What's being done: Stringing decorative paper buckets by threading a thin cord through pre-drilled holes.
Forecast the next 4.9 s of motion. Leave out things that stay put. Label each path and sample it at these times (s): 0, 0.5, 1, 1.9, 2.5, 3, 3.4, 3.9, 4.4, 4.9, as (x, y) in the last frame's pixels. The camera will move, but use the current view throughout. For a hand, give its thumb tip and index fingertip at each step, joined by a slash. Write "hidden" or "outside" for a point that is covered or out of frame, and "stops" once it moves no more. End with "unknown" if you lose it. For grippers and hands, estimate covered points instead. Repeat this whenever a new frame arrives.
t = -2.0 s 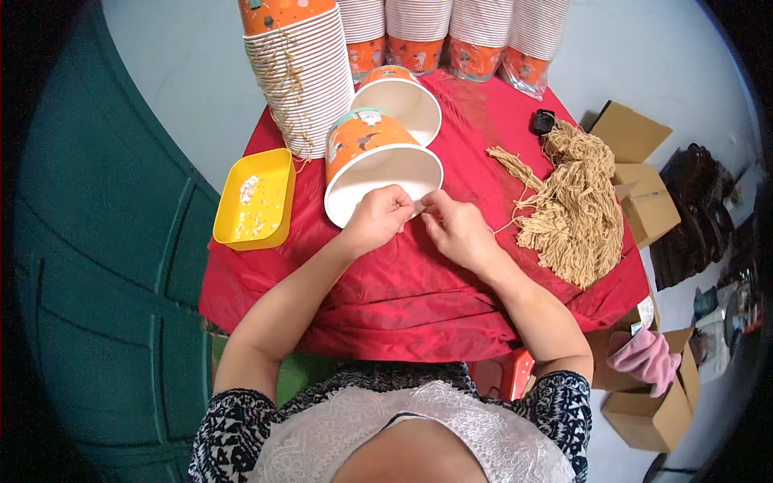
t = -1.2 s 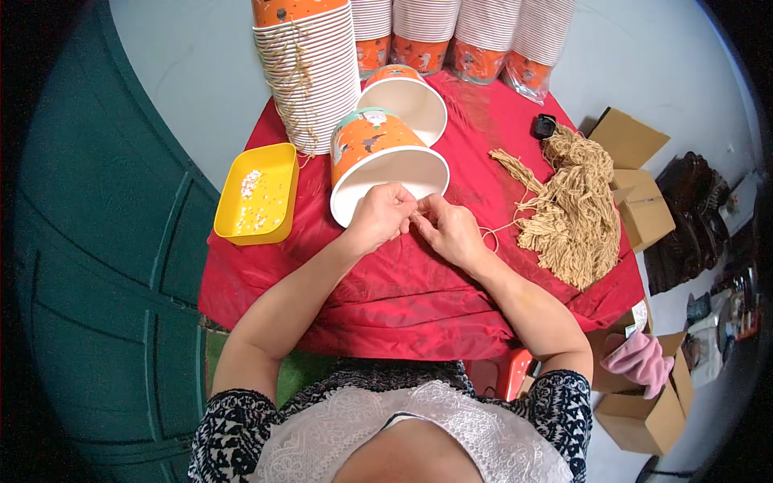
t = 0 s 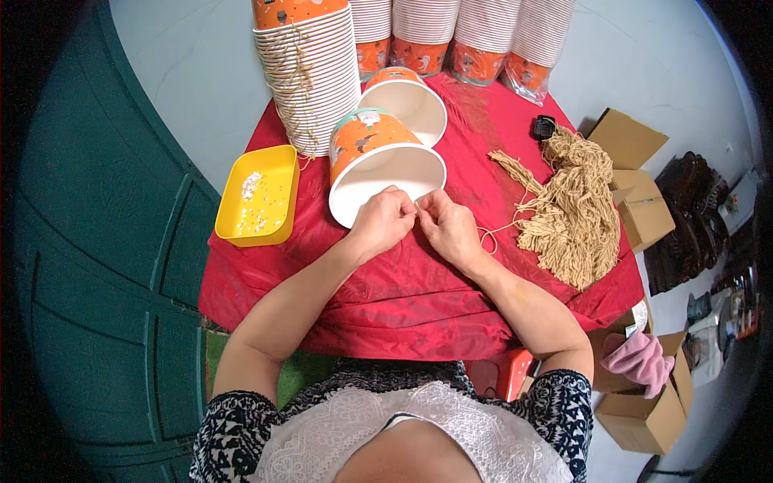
orange patterned paper bucket: (382, 165) (383, 164) (384, 165) (384, 165) (384, 164) (382, 166) (386, 217) (378, 207) (354, 218) (355, 236)
thin tan cord: (488, 233) (487, 233) (488, 234) (494, 231) (491, 230) (507, 227) (525, 219) (455, 232) (455, 266) (437, 279)
left hand: (407, 216)/(405, 216) (406, 214)/(404, 214) (408, 212)/(404, 211) (402, 208)/(400, 212) (401, 206)/(397, 208) (409, 216)/(403, 215) (360, 242)/(382, 229) (346, 251)/(334, 232) (310, 259)/(299, 244) (410, 337)/(417, 328)
right hand: (422, 211)/(426, 206) (419, 217)/(424, 212) (420, 212)/(419, 214) (431, 220)/(430, 221) (431, 227)/(425, 223) (435, 186)/(445, 192) (424, 171)/(433, 169) (465, 240)/(475, 242) (554, 325)/(540, 337) (519, 299)/(504, 322)

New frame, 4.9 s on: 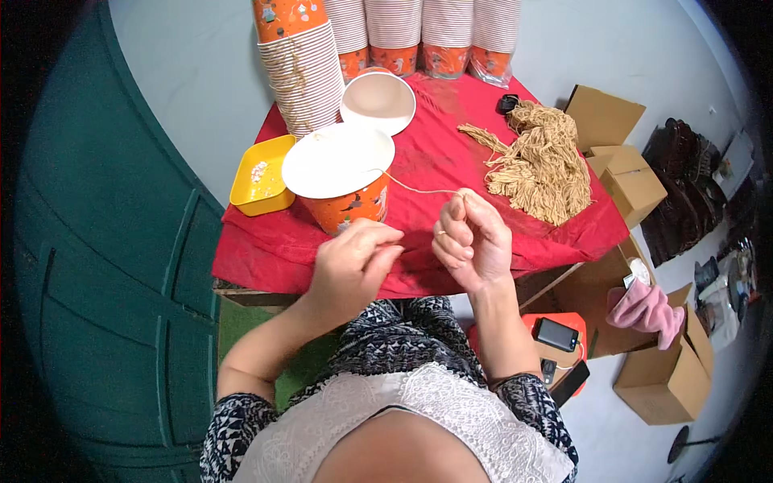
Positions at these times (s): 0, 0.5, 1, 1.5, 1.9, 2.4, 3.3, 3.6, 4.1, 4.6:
thin tan cord: (401, 184) (396, 193) (386, 205) (377, 185) (407, 164) (394, 161) (389, 157) stops
left hand: (389, 247)/(393, 234) (414, 245)/(413, 240) (403, 241)/(399, 240) (381, 224)/(372, 227) (335, 190)/(324, 203) (324, 155)/(324, 161) (346, 172)/(351, 174) (352, 178)/(361, 178) (361, 198)/(374, 195) (355, 178)/(351, 184)
right hand: (474, 196)/(464, 217) (448, 208)/(437, 227) (427, 234)/(429, 209) (392, 237)/(395, 237) (455, 169)/(457, 171) (387, 209)/(393, 206) (384, 205)/(389, 202) (382, 205)/(388, 200) (376, 199)/(381, 197) (384, 203)/(392, 188)

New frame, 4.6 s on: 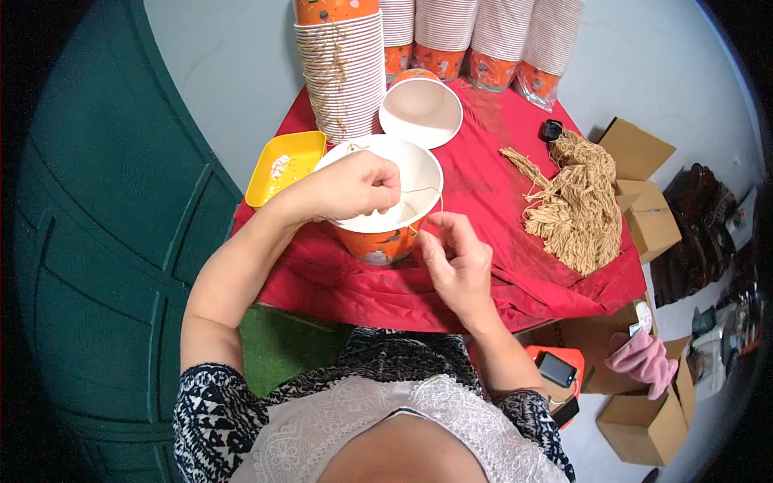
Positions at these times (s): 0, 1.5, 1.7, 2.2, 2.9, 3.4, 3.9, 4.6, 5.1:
orange patterned paper bucket: (380, 197) (389, 164) (386, 168) (382, 170) (386, 170) (384, 170) (378, 172) (384, 171) (389, 165)
thin tan cord: (434, 188) (382, 171) (426, 208) (397, 197) (392, 212) (391, 208) (384, 204) (392, 210) (395, 201)
left hand: (393, 204)/(388, 210) (417, 205)/(411, 210) (413, 206)/(411, 206) (418, 214)/(412, 214) (414, 215)/(410, 214) (415, 210)/(404, 210) (412, 211)/(405, 209) (409, 214)/(411, 209) (408, 199)/(410, 194)
right hand: (421, 237)/(432, 221) (433, 206)/(438, 206) (447, 206)/(445, 201) (419, 248)/(409, 239) (424, 208)/(425, 201) (423, 210)/(427, 209) (419, 215)/(422, 214) (423, 202)/(422, 200) (425, 202)/(420, 200)

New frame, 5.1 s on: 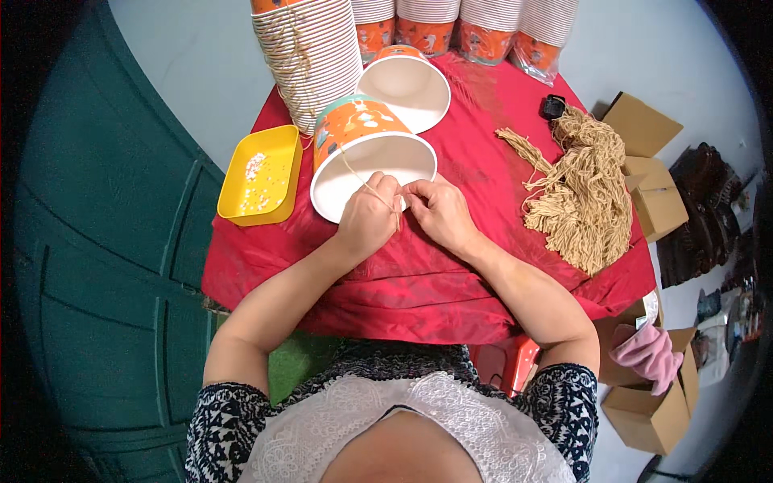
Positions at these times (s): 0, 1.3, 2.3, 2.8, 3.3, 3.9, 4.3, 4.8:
thin tan cord: (379, 197) (366, 186) (372, 175) (379, 177) stops
left hand: (394, 194)/(395, 188) (381, 190)/(378, 191) (393, 188)/(395, 195) (399, 189)/(400, 199) (394, 189)/(399, 199) (393, 194)/(399, 200) (392, 195)/(399, 199) (394, 201)/(403, 206)
right hand: (413, 196)/(408, 194) (420, 221)/(412, 212) (421, 221)/(410, 212) (411, 202)/(412, 201) (415, 198)/(417, 204) (402, 214)/(415, 212) (414, 200)/(418, 189) (399, 197)/(392, 198)

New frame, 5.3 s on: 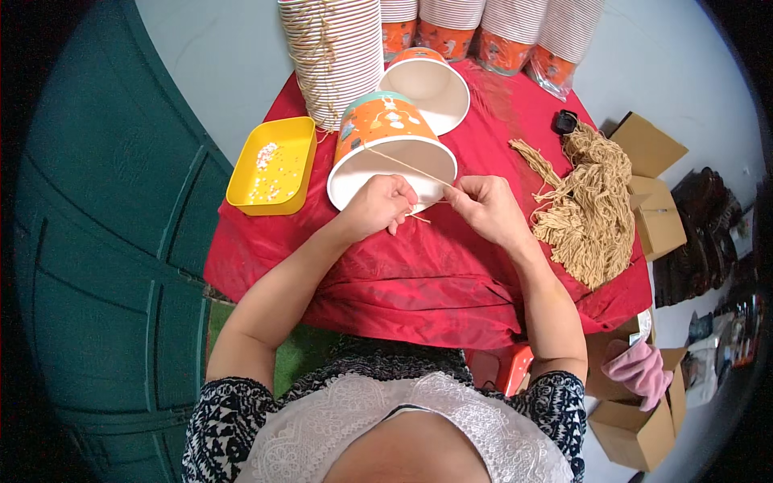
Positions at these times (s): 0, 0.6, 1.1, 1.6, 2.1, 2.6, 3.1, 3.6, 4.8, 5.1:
orange patterned paper bucket: (390, 153) (387, 155) (374, 158) (365, 155) (368, 157) (380, 157) stops
thin tan cord: (423, 174) (421, 193) (389, 197) (363, 182) (389, 184) (400, 199) (398, 193) stops
left hand: (408, 203)/(413, 202) (412, 205)/(414, 206) (401, 193)/(401, 197) (389, 186)/(389, 189) (396, 186)/(396, 194) (407, 197)/(407, 197) stops
right hand: (448, 192)/(456, 204) (447, 223)/(423, 201) (411, 211)/(425, 217) (390, 214)/(409, 198) (423, 191)/(429, 190) (447, 205)/(452, 207) (439, 223)/(440, 219) (431, 225)/(436, 225) stops

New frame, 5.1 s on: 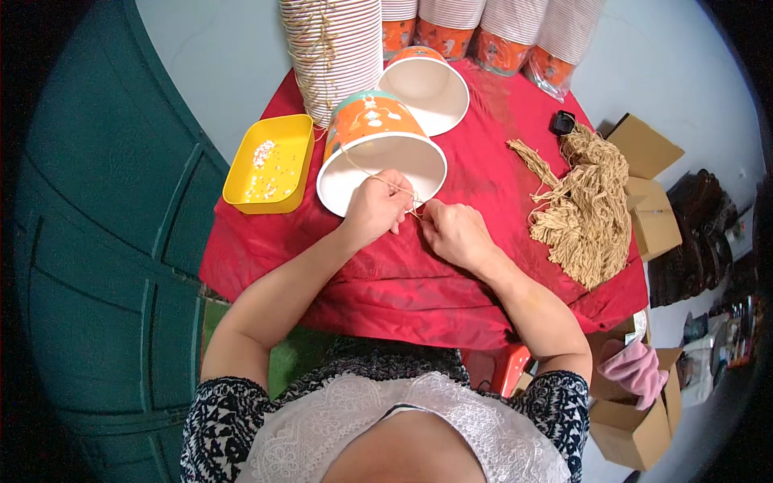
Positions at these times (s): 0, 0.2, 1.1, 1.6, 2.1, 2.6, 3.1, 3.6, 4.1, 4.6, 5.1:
thin tan cord: (397, 188) (396, 189) (396, 197) (397, 198) (395, 219) (398, 218) (393, 216) (399, 219) (395, 215) stops
left hand: (407, 194)/(409, 196) (409, 195)/(409, 195) (413, 209)/(414, 208) (411, 209)/(411, 209) (407, 202)/(405, 204) (417, 198)/(415, 199) (415, 198)/(416, 200) (415, 197)/(416, 200) (413, 192)/(415, 199) (409, 201)/(406, 198) (409, 206)/(406, 206)
right hand: (426, 222)/(435, 222) (425, 220)/(429, 218) (422, 208)/(424, 214) (426, 210)/(428, 204) (430, 222)/(434, 238) (426, 204)/(427, 194) (429, 206)/(429, 209) (426, 202)/(426, 205) (421, 203)/(425, 203) stops

